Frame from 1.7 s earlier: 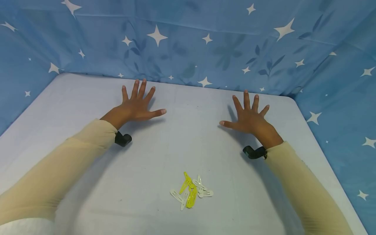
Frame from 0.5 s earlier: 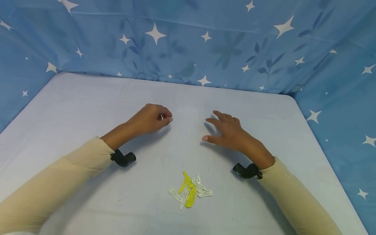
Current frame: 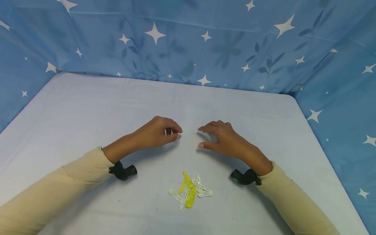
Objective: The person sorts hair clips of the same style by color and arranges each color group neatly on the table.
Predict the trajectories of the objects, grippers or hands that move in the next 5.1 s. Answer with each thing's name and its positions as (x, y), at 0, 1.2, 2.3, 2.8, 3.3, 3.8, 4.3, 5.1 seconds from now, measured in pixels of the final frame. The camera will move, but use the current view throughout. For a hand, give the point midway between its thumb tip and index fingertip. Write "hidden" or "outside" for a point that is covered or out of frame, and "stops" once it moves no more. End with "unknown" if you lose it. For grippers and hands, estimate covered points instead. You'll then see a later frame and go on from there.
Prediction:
yellow snap hair clip: (183, 186) (183, 186) (182, 184) (181, 181) (182, 177) (181, 168) (179, 156) (181, 129)
yellow snap hair clip: (187, 179) (187, 179) (189, 181) (189, 172) (191, 169) (191, 163) (193, 157) (194, 157)
left hand: (183, 136) (190, 176) (186, 186) (185, 183) (186, 178) (187, 166) (184, 154) (184, 126)
right hand: (201, 139) (189, 163) (185, 169) (189, 167) (192, 164) (193, 159) (195, 153) (193, 153)

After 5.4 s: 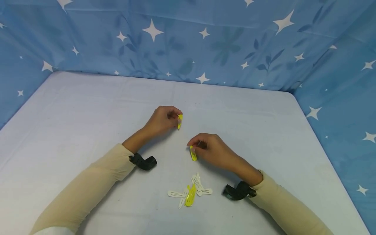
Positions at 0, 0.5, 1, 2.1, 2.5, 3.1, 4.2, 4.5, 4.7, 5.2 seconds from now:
yellow snap hair clip: (180, 121) (179, 117) stops
yellow snap hair clip: (193, 153) (195, 136) (194, 123) (190, 115) stops
left hand: (183, 118) (182, 113) (183, 111) (182, 109) (183, 109) (179, 111) (183, 114) stops
right hand: (193, 149) (196, 132) (196, 118) (192, 110) (193, 110) (193, 109) (197, 110) stops

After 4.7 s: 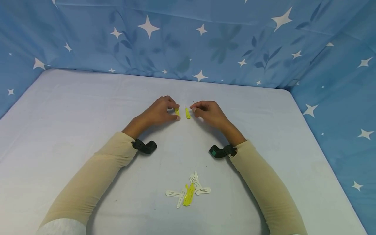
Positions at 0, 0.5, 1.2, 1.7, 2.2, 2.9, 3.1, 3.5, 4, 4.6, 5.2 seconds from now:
yellow snap hair clip: (190, 194) (190, 194) (190, 194) (190, 194) (190, 194) (190, 194) (190, 194) (190, 193) (192, 187) (191, 185) (188, 183)
right hand: (196, 108) (195, 109) (193, 120) (191, 132) (192, 151) (190, 180) (190, 185) (191, 189) (191, 183) stops

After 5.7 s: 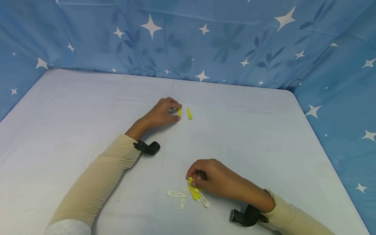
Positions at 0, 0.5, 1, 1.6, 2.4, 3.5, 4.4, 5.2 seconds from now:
yellow snap hair clip: (192, 182) (195, 176) (194, 170) (198, 148) (202, 119) (197, 112) stops
right hand: (192, 183) (192, 174) (194, 166) (199, 144) (203, 115) (199, 108) (200, 107) (190, 131)

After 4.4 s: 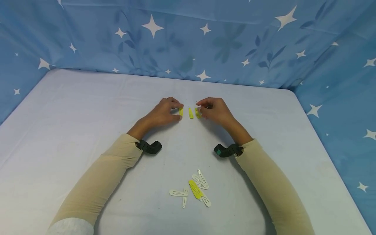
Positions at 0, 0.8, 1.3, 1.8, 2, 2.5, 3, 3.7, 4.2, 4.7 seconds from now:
yellow snap hair clip: (195, 189) (195, 189) (195, 189) (195, 189) (195, 189) (193, 183) (192, 179) (195, 163) (201, 143) (205, 125)
right hand: (201, 107) (192, 131) (193, 153) (192, 177) (193, 184) (192, 182) (193, 175) (196, 161) (202, 139) (207, 121)

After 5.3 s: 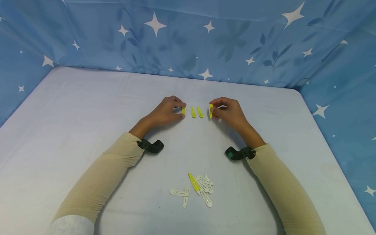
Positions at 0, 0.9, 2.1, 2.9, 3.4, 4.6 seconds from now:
right hand: (214, 107) (211, 107) (211, 109) (204, 123) (198, 140) (191, 174)

